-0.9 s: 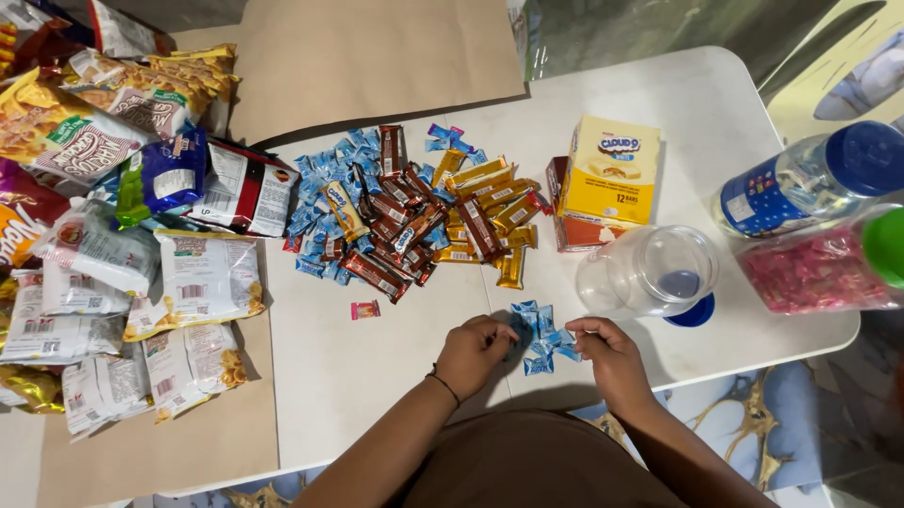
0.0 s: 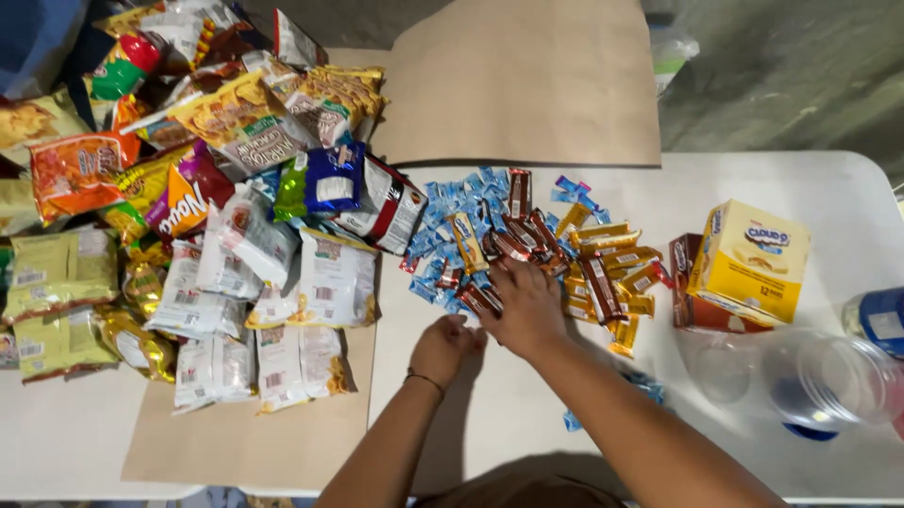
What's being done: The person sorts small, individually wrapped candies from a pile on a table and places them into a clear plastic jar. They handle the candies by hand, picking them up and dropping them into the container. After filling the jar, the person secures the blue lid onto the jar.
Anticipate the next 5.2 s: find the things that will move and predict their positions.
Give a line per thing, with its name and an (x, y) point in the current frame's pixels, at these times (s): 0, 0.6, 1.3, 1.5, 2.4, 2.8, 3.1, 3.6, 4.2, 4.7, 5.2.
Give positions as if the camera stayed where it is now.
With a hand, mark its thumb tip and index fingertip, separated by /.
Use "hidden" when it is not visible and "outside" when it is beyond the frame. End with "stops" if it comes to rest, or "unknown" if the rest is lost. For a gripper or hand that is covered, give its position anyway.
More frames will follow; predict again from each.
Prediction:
bunch of brown chocolate bars: (484, 295) (499, 279) (635, 234) (645, 238) (638, 246) stops
small blue wrapped candy: hidden (528, 346) (528, 346) (528, 346) (525, 347) (520, 319) (503, 305) (521, 324) (661, 398) (685, 417) (685, 417)
small blue wrapped candy: hidden hidden (492, 309) (492, 309) (499, 322) (485, 305) (469, 302) (487, 328) (568, 374) (604, 373) (626, 379)
left hand: (468, 330)/(466, 320) (490, 303)/(484, 303) (619, 254)/(622, 260) (627, 262)/(622, 256) (496, 335)/(493, 311) (478, 310)/(475, 300) (460, 305)/(458, 307) (471, 331)/(477, 333) (560, 372)/(562, 375) (598, 377)/(601, 377) (619, 381)/(624, 375)
right hand: (489, 324)/(494, 272) (499, 303)/(507, 274) (629, 248)/(648, 230) (630, 258)/(652, 240) (527, 355)/(528, 339) (518, 332)/(524, 322) (500, 317)/(504, 305) (526, 337)/(528, 330) (670, 402)/(672, 392) (701, 418)/(697, 399) (706, 431)/(700, 414)

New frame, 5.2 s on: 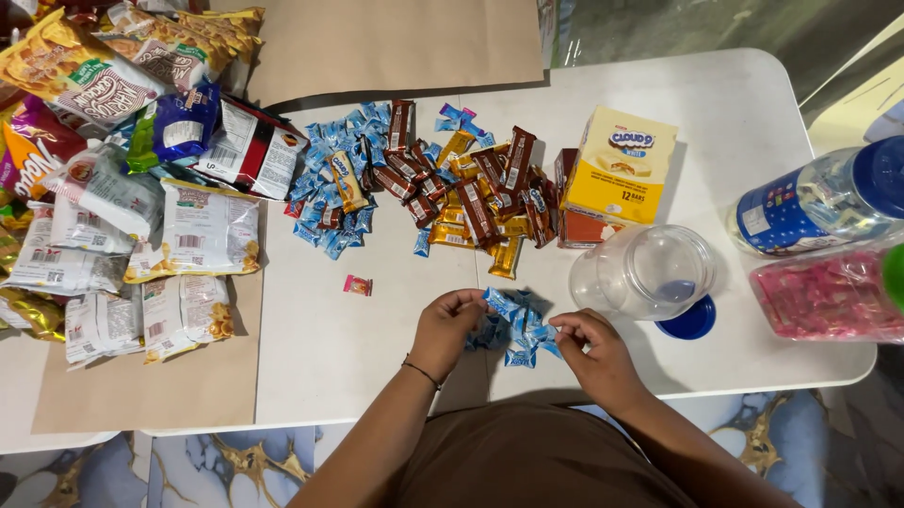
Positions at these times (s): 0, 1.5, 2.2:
small blue wrapped candy: hidden (334, 243) (315, 245)
left hand: (480, 303)/(489, 297) (337, 258)/(329, 250) (316, 259)/(307, 247)
right hand: (558, 340)/(553, 324) (348, 234)/(358, 221) (352, 229)/(358, 222)

